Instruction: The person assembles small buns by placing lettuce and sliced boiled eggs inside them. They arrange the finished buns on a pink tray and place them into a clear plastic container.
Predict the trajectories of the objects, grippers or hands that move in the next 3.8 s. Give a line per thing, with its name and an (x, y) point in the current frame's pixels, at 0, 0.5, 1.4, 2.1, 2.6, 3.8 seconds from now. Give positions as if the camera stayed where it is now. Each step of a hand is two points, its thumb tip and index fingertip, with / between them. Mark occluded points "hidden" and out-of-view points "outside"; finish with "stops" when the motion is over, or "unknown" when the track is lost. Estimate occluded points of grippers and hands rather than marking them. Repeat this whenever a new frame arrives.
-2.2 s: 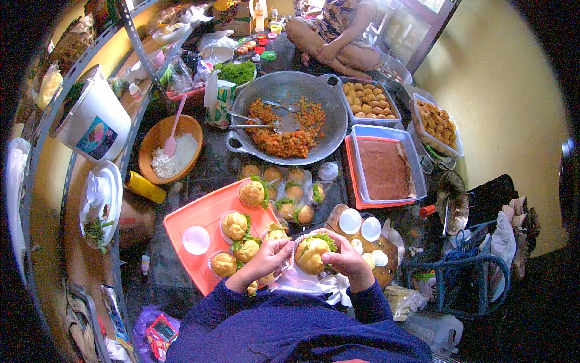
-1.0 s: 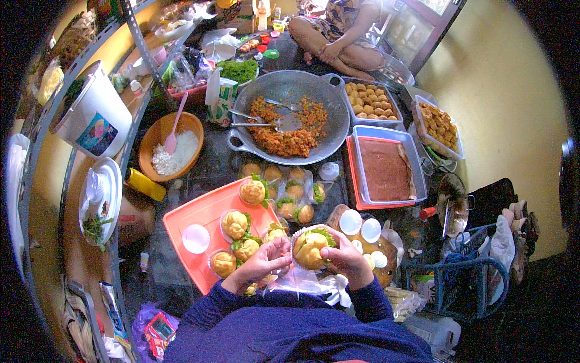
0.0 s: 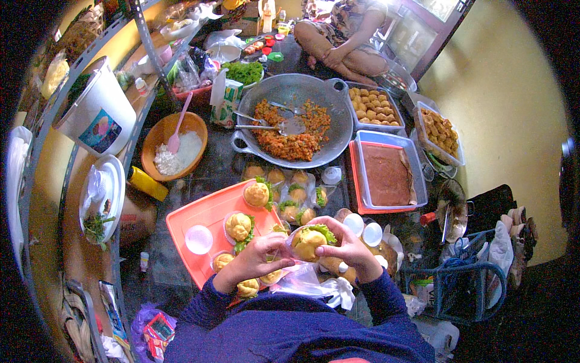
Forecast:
bun with lettuce in a paper cup: (311, 242) (312, 245) (302, 249) (299, 252) (298, 252) (296, 247)
left hand: (294, 264)/(288, 256) (291, 266)/(282, 252) (294, 266)/(280, 244) (297, 271)/(285, 238) (298, 269)/(289, 223) (287, 260)/(286, 237)
right hand: (316, 251)/(310, 223) (319, 252)/(306, 228) (307, 260)/(297, 231) (305, 266)/(291, 239) (300, 266)/(290, 239) (298, 258)/(288, 232)

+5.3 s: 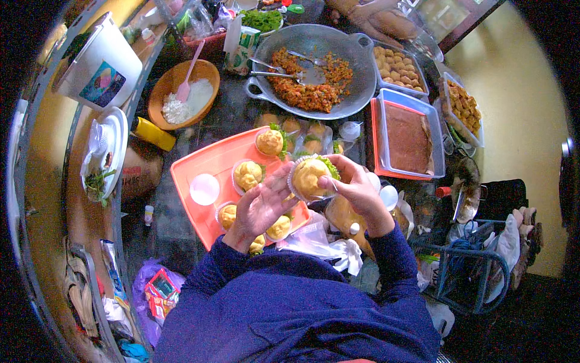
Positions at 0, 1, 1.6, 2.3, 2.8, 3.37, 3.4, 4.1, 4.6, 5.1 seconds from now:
bun with lettuce in a paper cup: (312, 177) (307, 190) (301, 195) (291, 189) (287, 192) (279, 199) (279, 200) (278, 197) (283, 185) (284, 184)
small clear plastic bag: (297, 180) (310, 195) (308, 197) (305, 190) (305, 192) (304, 200) (304, 200) (300, 195) (298, 181) (297, 180)
left hand: (258, 185)/(289, 164) (256, 192)/(286, 176) (268, 201)/(289, 179) (280, 203)/(286, 174) (281, 206)/(287, 172) (264, 204)/(278, 176) (265, 204)/(279, 177) (265, 204)/(278, 177) (257, 194)/(282, 177) (249, 177)/(280, 168)
right hand: (319, 183)/(317, 161) (332, 221)/(316, 170) (310, 220)/(312, 175) (302, 212)/(313, 176) (300, 214)/(312, 190) (300, 216)/(313, 211) (301, 217)/(314, 211) (296, 208)/(305, 195) (306, 184)/(309, 180) (299, 185)/(305, 180)

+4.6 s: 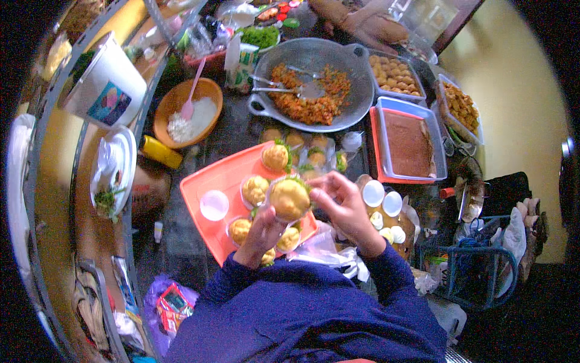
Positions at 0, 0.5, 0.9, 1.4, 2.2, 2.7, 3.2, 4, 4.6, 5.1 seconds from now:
bun with lettuce in a paper cup: (290, 198) (291, 197) (284, 209) (290, 201) (285, 214) (291, 213) (291, 215) (297, 232) (280, 218) (301, 228)
small clear plastic bag: (304, 193) (304, 192) (300, 202) (306, 193) (301, 210) (307, 208) (305, 211) (311, 230) (291, 215) (311, 226)
left hand: (266, 207)/(289, 190) (257, 192)/(287, 181) (283, 217)/(291, 190) (291, 213)/(296, 194) (290, 225)/(281, 199) (295, 224)/(288, 198) (296, 226)/(289, 199) (298, 247)/(303, 216) (277, 230)/(285, 202) (292, 235)/(303, 206)
right hand: (312, 195)/(315, 192) (305, 197)/(311, 191) (297, 207)/(307, 203) (303, 196)/(313, 190) (313, 222)/(320, 221) (336, 222)/(322, 220) (320, 227)/(315, 234) (336, 256)/(337, 255) (342, 240)/(344, 238) (330, 229)/(331, 226)

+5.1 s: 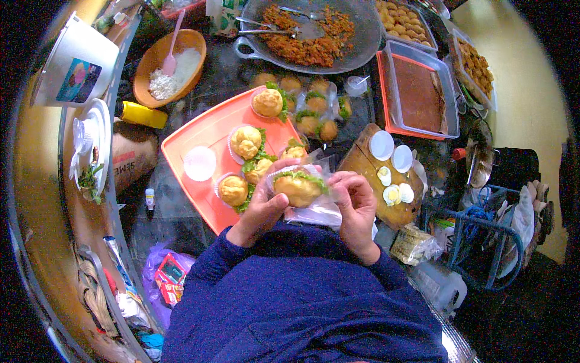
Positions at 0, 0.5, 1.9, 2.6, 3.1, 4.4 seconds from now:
bun with lettuce in a paper cup: (298, 187) (350, 218) (358, 233) (351, 234) (344, 236) (360, 228)
small clear plastic bag: (310, 185) (351, 219) (360, 235) (352, 236) (345, 239) (360, 229)
left hand: (287, 198)/(300, 160) (333, 220)/(345, 205) (349, 231)/(348, 228) (346, 226)/(333, 226) (336, 228)/(322, 230) (354, 225)/(352, 219)
right hand: (333, 189)/(335, 185) (369, 221)/(369, 221) (370, 248)/(366, 251) (363, 250)/(359, 252) (354, 252)/(351, 257) (370, 247)/(370, 239)

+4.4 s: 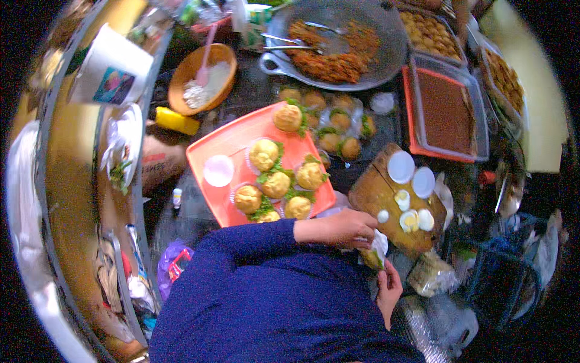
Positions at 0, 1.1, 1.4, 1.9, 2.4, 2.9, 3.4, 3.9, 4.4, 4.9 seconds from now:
bun with lettuce in a paper cup: (373, 251) (363, 235) (356, 233) (347, 220) (266, 186) (160, 140) (128, 140) (130, 155) (131, 130) (117, 122)
small clear plastic bag: (373, 252) (368, 237) (361, 234) (353, 219) (269, 183) (164, 137) (131, 138) (133, 152) (134, 127) (119, 121)
white plate with vegetable scraps: (124, 147) (124, 147) (124, 147) (124, 147) (124, 147) (124, 147) (112, 157) (110, 141) stops
left hand: (365, 248)/(365, 241) (363, 249)/(378, 220) (355, 252)/(367, 222) (352, 237)/(363, 209) (263, 195)/(271, 161) (135, 147)/(151, 128) (112, 151)/(122, 136) (115, 159)/(123, 150) (116, 134)/(127, 128) (102, 127)/(111, 119)
right hand: (382, 272)/(384, 264) (389, 245)/(390, 242) (378, 243)/(379, 243) (394, 275)/(399, 273) (424, 228)/(428, 218) (413, 222)/(419, 212) (407, 223)/(412, 217) (412, 218)/(417, 210) (411, 218)/(416, 206) (407, 209)/(413, 195)

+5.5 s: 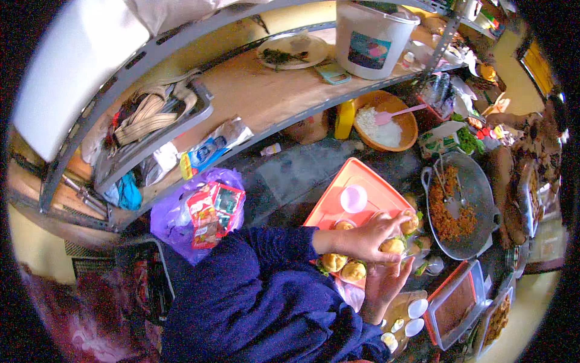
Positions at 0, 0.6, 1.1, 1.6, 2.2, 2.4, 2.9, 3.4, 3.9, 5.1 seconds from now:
bun with lettuce in a paper cup: (392, 248) (391, 252) (390, 264) (385, 264) (379, 265) (377, 265) (373, 260) (383, 262) (385, 272) (384, 276)
small clear plastic bag: (393, 250) (389, 254) (387, 264) (384, 262) (379, 261) (379, 261) (374, 258) (384, 260) (386, 268) (384, 272)
blue and white pouch: (213, 147) (213, 145) (209, 90) (210, 48) hidden hidden hidden hidden hidden hidden
white tissue: hidden hidden hidden hidden hidden hidden hidden hidden (449, 126) (313, 99)
left hand: (398, 258)/(411, 213) (190, 173)/(189, 164) (179, 60)/(175, 57) (180, 30)/(176, 26) (284, 13)/(285, 4) (306, 15)/(311, 8) (308, 9)/(315, 10) (360, 53)/(354, 56) (446, 144)/(446, 138) (306, 99)/(311, 85)
right hand: (413, 260)/(398, 242) (408, 258)/(397, 243) (408, 270)/(397, 255) (402, 268)/(391, 255) (397, 270)/(386, 256) (393, 269)/(385, 257) (387, 264)/(385, 255) (397, 266)/(389, 251) (395, 275)/(393, 265) (398, 283)/(393, 266)

